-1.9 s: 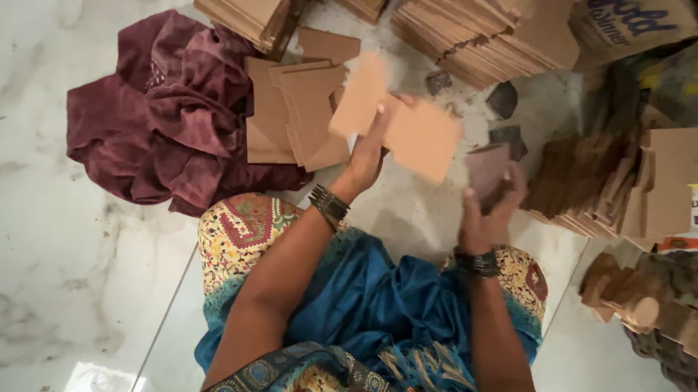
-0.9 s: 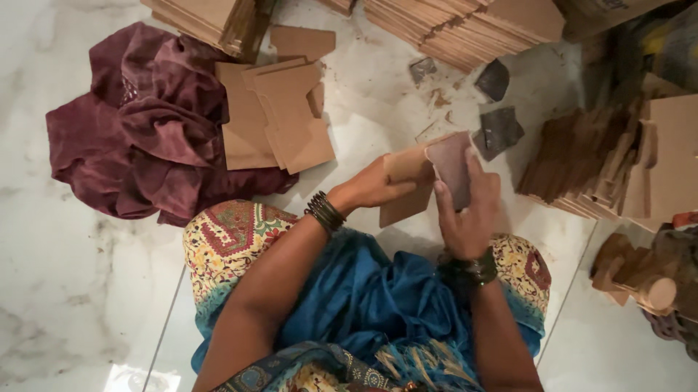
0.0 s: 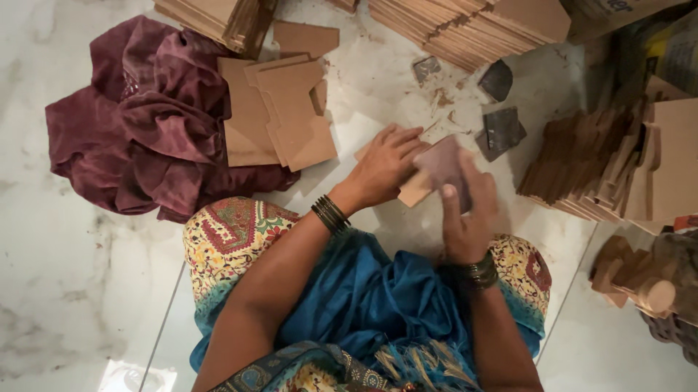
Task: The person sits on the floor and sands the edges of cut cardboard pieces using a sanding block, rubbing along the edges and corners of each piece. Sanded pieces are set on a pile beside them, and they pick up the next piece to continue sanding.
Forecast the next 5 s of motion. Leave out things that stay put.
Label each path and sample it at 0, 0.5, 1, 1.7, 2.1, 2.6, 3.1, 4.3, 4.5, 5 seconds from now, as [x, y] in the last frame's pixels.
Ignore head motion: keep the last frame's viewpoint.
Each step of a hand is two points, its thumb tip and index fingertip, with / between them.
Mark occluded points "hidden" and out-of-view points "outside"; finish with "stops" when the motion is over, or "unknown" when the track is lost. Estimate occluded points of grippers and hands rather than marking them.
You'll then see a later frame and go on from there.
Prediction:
notched brown cardboard piece: [414, 183] [410, 166] [417, 153] [409, 147] [408, 142] [413, 156] [415, 159] [411, 146] [412, 147] [416, 166]
purplish folded sandpaper block: [445, 171] [445, 176] [431, 179] [438, 183] [432, 182] [460, 169] [460, 165] [429, 185] [465, 179] [456, 165]
left hand: [402, 178]/[428, 146] [401, 167]/[431, 142] [395, 161]/[422, 134] [399, 148]/[414, 123] [397, 150]/[412, 117] [407, 151]/[422, 137] [407, 155]/[427, 138] [390, 153]/[419, 126] [394, 162]/[421, 125] [419, 163]/[429, 147]
right hand: [447, 187]/[466, 155] [454, 192]/[463, 165] [440, 193]/[450, 165] [452, 195]/[455, 174] [446, 192]/[451, 173] [478, 181]/[484, 160] [475, 177]/[484, 155] [449, 193]/[449, 176] [492, 186]/[490, 172] [470, 177]/[476, 157]

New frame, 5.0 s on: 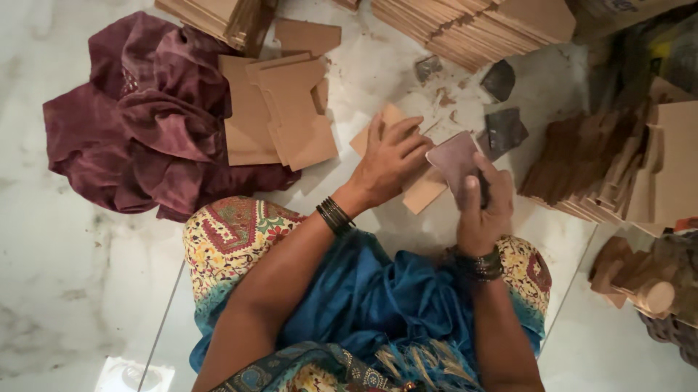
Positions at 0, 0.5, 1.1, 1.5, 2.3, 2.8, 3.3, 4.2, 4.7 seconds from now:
notched brown cardboard piece: [417, 166] [415, 159] [415, 159] [414, 166] [418, 160] [417, 164] [415, 162] [429, 162] [419, 134]
purplish folded sandpaper block: [457, 166] [490, 164] [494, 169] [453, 168] [497, 159] [481, 159] [474, 158] [501, 163] [505, 164]
left hand: [420, 163]/[430, 147] [407, 157]/[429, 144] [408, 155]/[425, 141] [415, 165]/[431, 150] [405, 155]/[427, 142] [402, 167]/[429, 149] [400, 168]/[426, 142] [421, 171]/[432, 140] [425, 165]/[429, 144]
right hand: [471, 177]/[477, 157] [506, 174]/[508, 160] [513, 180]/[516, 165] [476, 176]/[476, 163] [511, 173]/[520, 161] [495, 174]/[506, 162] [484, 175]/[497, 162] [529, 179]/[528, 168] [532, 181]/[528, 169]

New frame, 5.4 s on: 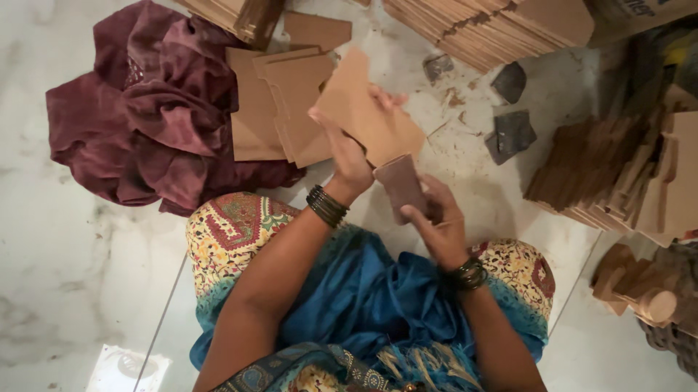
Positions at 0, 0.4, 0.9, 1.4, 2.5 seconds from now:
notched brown cardboard piece: [368, 112] [392, 113] [401, 116] [402, 116] [408, 120]
purplish folded sandpaper block: [401, 187] [441, 157] [432, 165] [441, 161] [440, 161]
left hand: [307, 112]/[379, 96] [368, 106]/[391, 93] [406, 130]/[423, 129] [406, 128]/[413, 127] [418, 167]/[406, 110]
right hand: [406, 210]/[420, 180] [434, 189]/[449, 159] [424, 198]/[439, 168] [432, 195]/[448, 167] [428, 191]/[444, 162]

